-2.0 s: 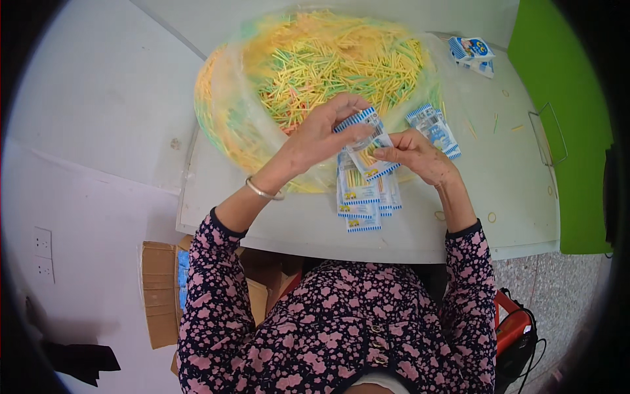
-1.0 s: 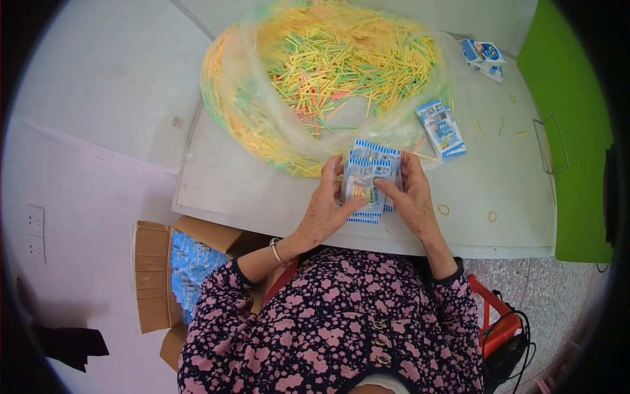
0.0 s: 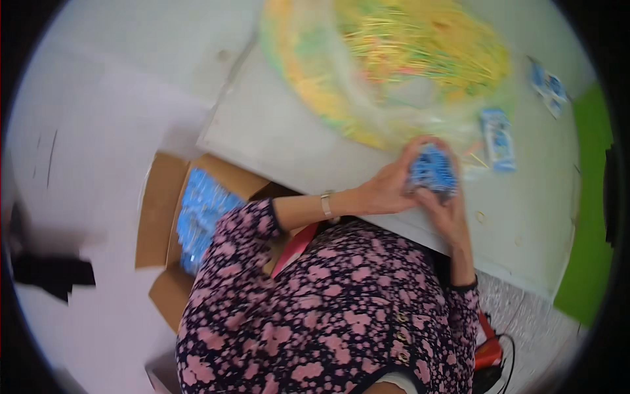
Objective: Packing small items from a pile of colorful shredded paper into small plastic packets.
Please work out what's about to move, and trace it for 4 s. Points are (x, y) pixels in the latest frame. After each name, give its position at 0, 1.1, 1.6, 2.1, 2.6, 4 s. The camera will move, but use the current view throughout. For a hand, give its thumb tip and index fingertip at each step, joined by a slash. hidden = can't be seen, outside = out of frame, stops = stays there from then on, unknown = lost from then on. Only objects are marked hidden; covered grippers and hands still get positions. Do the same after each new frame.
stack of filled blue and white packets: (432, 171) (219, 252) (229, 255) hidden hidden hidden
blue and white plastic packet: (498, 139) (498, 139) (498, 139) (498, 139) (494, 139) (477, 145)
left hand: (425, 202)/(429, 136) (236, 266)/(211, 255) (252, 272)/(212, 255) (214, 246)/(181, 208) (367, 181)/(385, 138) (467, 102)/(464, 95)
right hand: (416, 193)/(440, 147) (540, 153)/(542, 149) (538, 153)/(533, 143) (514, 158)/(523, 150) (495, 146)/(509, 147) (483, 142)/(478, 150)

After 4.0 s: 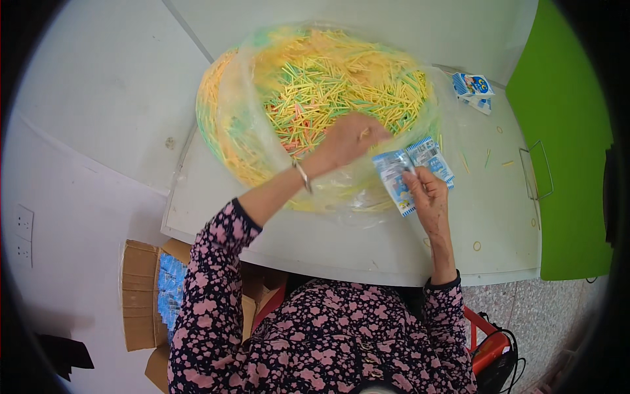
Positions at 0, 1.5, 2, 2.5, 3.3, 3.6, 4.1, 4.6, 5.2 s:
blue and white plastic packet: (399, 181) (406, 153) (403, 160) (399, 162) (394, 167) (396, 170) (393, 178) (396, 181) (397, 183)
bunch of yellow and green sticks: hidden (346, 109) (348, 107) (351, 108) (358, 108) (367, 111) (371, 129) (365, 128) (367, 139)
left hand: (383, 142)/(380, 136) (345, 91)/(349, 95) (352, 95)/(353, 100) (352, 89)/(350, 97) (354, 86)/(360, 92) (364, 88)/(378, 101) (379, 106)/(399, 131) (371, 109)/(395, 128) (380, 134)/(396, 147)
right hand: (407, 174)/(405, 183) (411, 148)/(411, 166) (408, 152)/(412, 172) (402, 156)/(404, 172) (395, 162)/(391, 169) (396, 165)/(391, 174) (395, 172)/(386, 178) (395, 175)/(385, 177) (393, 177)/(384, 183)

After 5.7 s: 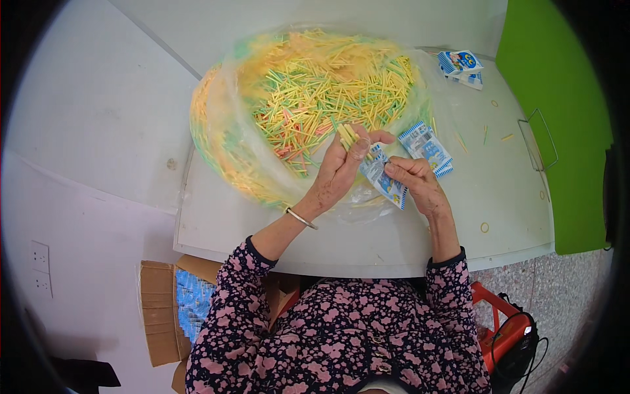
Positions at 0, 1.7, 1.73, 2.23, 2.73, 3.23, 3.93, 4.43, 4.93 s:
blue and white plastic packet: (385, 176) (382, 166) (380, 168) (340, 156) stops
blue and white plastic packet: (426, 148) (426, 148) (426, 148) (421, 149) (426, 152) (390, 158) (391, 152) (397, 148) (397, 146)
left hand: (363, 138)/(371, 145) (380, 156)/(376, 130) (380, 158)/(376, 131) (333, 137)/(325, 119) (361, 132)/(355, 113) (390, 142)/(388, 139) (332, 109)/(330, 105) (303, 130)/(299, 111) (302, 118)/(301, 110)
right hand: (388, 169)/(380, 175) (378, 173)/(372, 169) (377, 174)/(371, 170) (427, 150)/(438, 143) (448, 146)/(451, 139) (395, 159)/(395, 155) (404, 148)/(411, 158) (412, 143)/(415, 157) (409, 142)/(413, 156)

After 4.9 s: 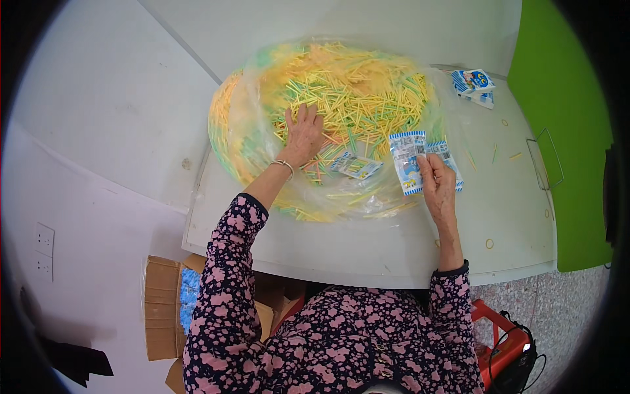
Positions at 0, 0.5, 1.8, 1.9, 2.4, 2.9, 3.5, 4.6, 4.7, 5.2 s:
blue and white plastic packet: (409, 163) (416, 157) (413, 123) (412, 131) (402, 150) (402, 158) (399, 153) (379, 138) (351, 117) (308, 127)
bunch of yellow and pink sticks: hidden hidden (367, 110) (368, 109) (367, 97) (380, 106) (396, 159) hidden hidden hidden
left hand: (318, 130)/(318, 122) (322, 102)/(315, 102) (369, 98)/(373, 100) (368, 98)/(374, 101) (359, 76)/(372, 85) (380, 90)/(399, 111) (389, 114)/(396, 115) (382, 131)/(378, 117) (354, 112)/(347, 96) (341, 167)/(333, 161)
right hand: (421, 159)/(424, 173) (425, 154)/(423, 168) (422, 123)/(417, 127) (420, 128)/(416, 132) (411, 147)/(405, 156) (410, 153)/(402, 161) (410, 153)/(401, 159) (379, 153)/(378, 157) (370, 152)/(374, 153) (362, 179)/(370, 161)

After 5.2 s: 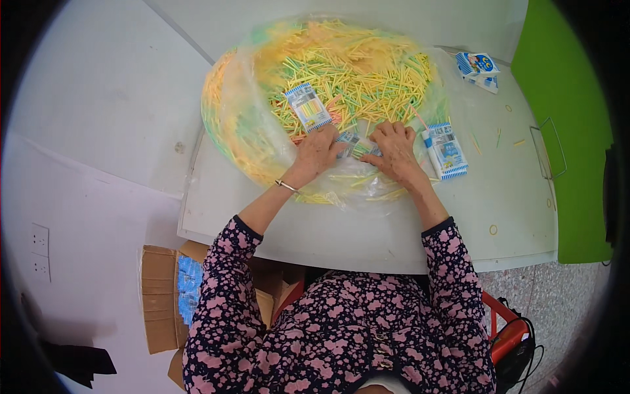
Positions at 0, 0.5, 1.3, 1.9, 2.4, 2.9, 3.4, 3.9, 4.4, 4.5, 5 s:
blue and white plastic packet: (358, 147) (362, 133) (372, 136) (408, 116) (403, 119) (388, 135) (372, 131) (312, 110) stops
blue and white plastic packet: (445, 151) (445, 151) (445, 151) (445, 151) (445, 151) (445, 151) (445, 151) (443, 151) (423, 133) (415, 138) (414, 136)
pinch of yellow sticks: hidden hidden hidden hidden (354, 79) (370, 90) hidden hidden hidden hidden hidden
left hand: (343, 146)/(334, 139) (353, 130)/(349, 118) (365, 133)/(369, 105) (364, 91)/(352, 90) (356, 80)/(351, 80) (366, 85)/(362, 71) (362, 122)/(364, 118) (347, 110)/(340, 86) (418, 127)/(413, 126) (410, 128)/(407, 126) (394, 111)/(392, 106)
right hand: (365, 159)/(373, 140) (369, 143)/(376, 132) (368, 146)/(364, 146) (401, 122)/(395, 127) (395, 127)/(390, 131) (384, 140)/(381, 145) (385, 143)/(384, 141) (450, 144)/(458, 143) (424, 136)/(429, 134) (421, 139)/(421, 139) (419, 140)/(418, 150)

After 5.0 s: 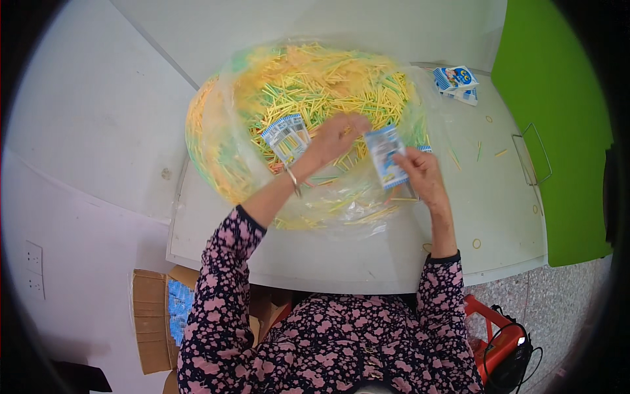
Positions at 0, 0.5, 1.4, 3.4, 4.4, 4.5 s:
blue and white plastic packet: (388, 157) (419, 139) (418, 132) (376, 113) (373, 112) (368, 123)
bunch of yellow and green sticks: hidden hidden hidden (343, 112) (328, 109) (327, 108)
left hand: (367, 134)/(365, 129) (354, 116)/(354, 107) (348, 110)/(343, 106) (357, 112)/(359, 113) (324, 91)/(336, 96) (322, 89)/(334, 96)
right hand: (393, 161)/(393, 170) (428, 141)/(424, 150) (423, 136)/(415, 141) (372, 114)/(363, 108) (381, 115)/(378, 111) (376, 123)/(372, 122)

